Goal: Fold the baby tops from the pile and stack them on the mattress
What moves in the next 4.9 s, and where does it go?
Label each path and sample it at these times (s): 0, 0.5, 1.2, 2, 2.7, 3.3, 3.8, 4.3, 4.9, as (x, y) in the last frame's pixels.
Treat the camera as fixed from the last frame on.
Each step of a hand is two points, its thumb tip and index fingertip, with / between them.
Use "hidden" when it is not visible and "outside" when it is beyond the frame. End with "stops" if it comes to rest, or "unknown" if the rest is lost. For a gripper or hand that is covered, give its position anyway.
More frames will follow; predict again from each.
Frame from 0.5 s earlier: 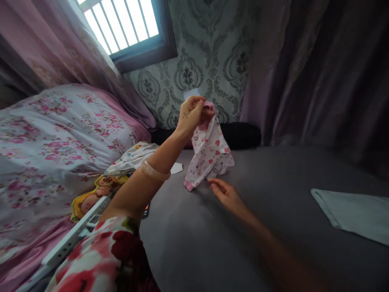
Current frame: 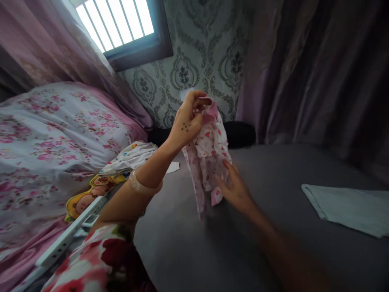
pink heart-print baby top: (207, 158) (241, 181) (238, 195) (231, 190) (235, 189) (233, 189) (232, 170) (226, 173) (218, 167)
left hand: (201, 113)/(208, 97) (207, 161)/(207, 159) (229, 176)/(227, 181) (209, 175)/(211, 175) (217, 175)/(215, 173) (207, 166)/(203, 172) (191, 127)/(189, 130) (175, 116)/(181, 115) (193, 127)/(191, 129)
right hand: (218, 175)/(220, 161) (272, 176)/(274, 171) (233, 183)/(228, 174) (238, 176)/(235, 177) (243, 173)/(243, 175) (244, 166)/(244, 170) (258, 128)/(262, 129) (218, 123)/(225, 124) (266, 131)/(269, 133)

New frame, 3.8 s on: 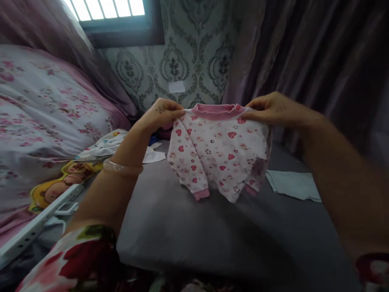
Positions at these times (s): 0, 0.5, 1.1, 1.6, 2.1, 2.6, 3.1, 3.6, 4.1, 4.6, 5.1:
pink heart-print baby top: (218, 150) (214, 149) (208, 147) (220, 128) (221, 130) (222, 138) (219, 137) (216, 180) (211, 204) (206, 183) (206, 185)
left hand: (186, 113)/(184, 116) (173, 102)/(177, 102) (188, 113)/(186, 115) (191, 108)/(189, 111) (196, 110)/(193, 114) (194, 108)/(193, 113) (172, 101)/(177, 100) (184, 135)/(184, 139) (194, 163)/(193, 166) (194, 153)/(192, 155) (199, 155)/(198, 157)
right hand: (239, 116)/(241, 119) (217, 103)/(219, 107) (244, 120)/(246, 123) (244, 110)/(244, 112) (244, 107)/(245, 110) (246, 101)/(245, 105) (260, 98)/(249, 92) (248, 140)/(246, 142) (224, 167)/(224, 169) (221, 156)/(222, 157) (215, 155)/(215, 157)

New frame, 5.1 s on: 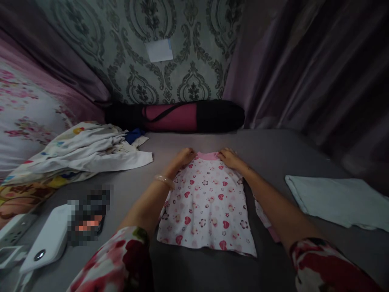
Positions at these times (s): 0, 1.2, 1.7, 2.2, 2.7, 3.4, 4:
left hand: (196, 155)/(195, 156) (234, 165)/(236, 165) (238, 166)/(236, 160) (242, 171)/(240, 161) (245, 174)/(242, 163) (244, 174)/(239, 160) (245, 175)/(237, 161)
right hand: (218, 154)/(218, 155) (265, 206)/(272, 207) (311, 166)/(296, 161) (309, 184)/(297, 183) (248, 159)/(245, 156) (247, 169)/(246, 163) (249, 173)/(259, 166)

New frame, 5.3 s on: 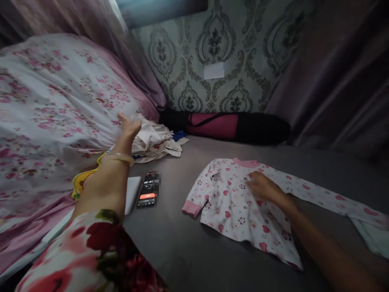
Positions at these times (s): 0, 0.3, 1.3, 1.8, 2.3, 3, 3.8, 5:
right hand: (248, 181)/(247, 176) (232, 172)/(230, 168) (215, 165)/(220, 159) (213, 167)/(218, 160) (216, 168)/(218, 160) (216, 166)/(220, 159) (288, 249)/(303, 272) (298, 256)/(314, 274)

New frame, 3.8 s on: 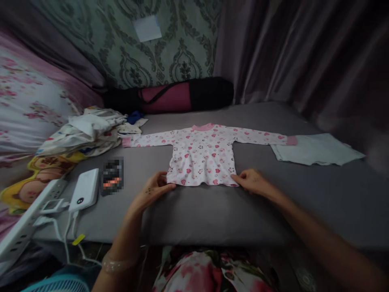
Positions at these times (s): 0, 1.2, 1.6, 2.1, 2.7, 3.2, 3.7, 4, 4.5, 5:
left hand: (175, 184)/(171, 175) (162, 181)/(163, 179) (164, 185)/(157, 193) (161, 174)/(158, 179) (173, 148)/(174, 151) (196, 147)/(198, 145) (192, 151)/(186, 143) (193, 156)/(190, 147) (184, 181)/(184, 167) (186, 172)/(189, 162)
right hand: (231, 176)/(240, 186) (237, 178)/(246, 184) (237, 181)/(247, 186) (237, 182)/(248, 186) (237, 182)/(248, 185) (216, 148)/(216, 150) (213, 148)/(219, 140) (210, 159)/(211, 148) (223, 191)/(212, 178) (199, 179)/(193, 168)

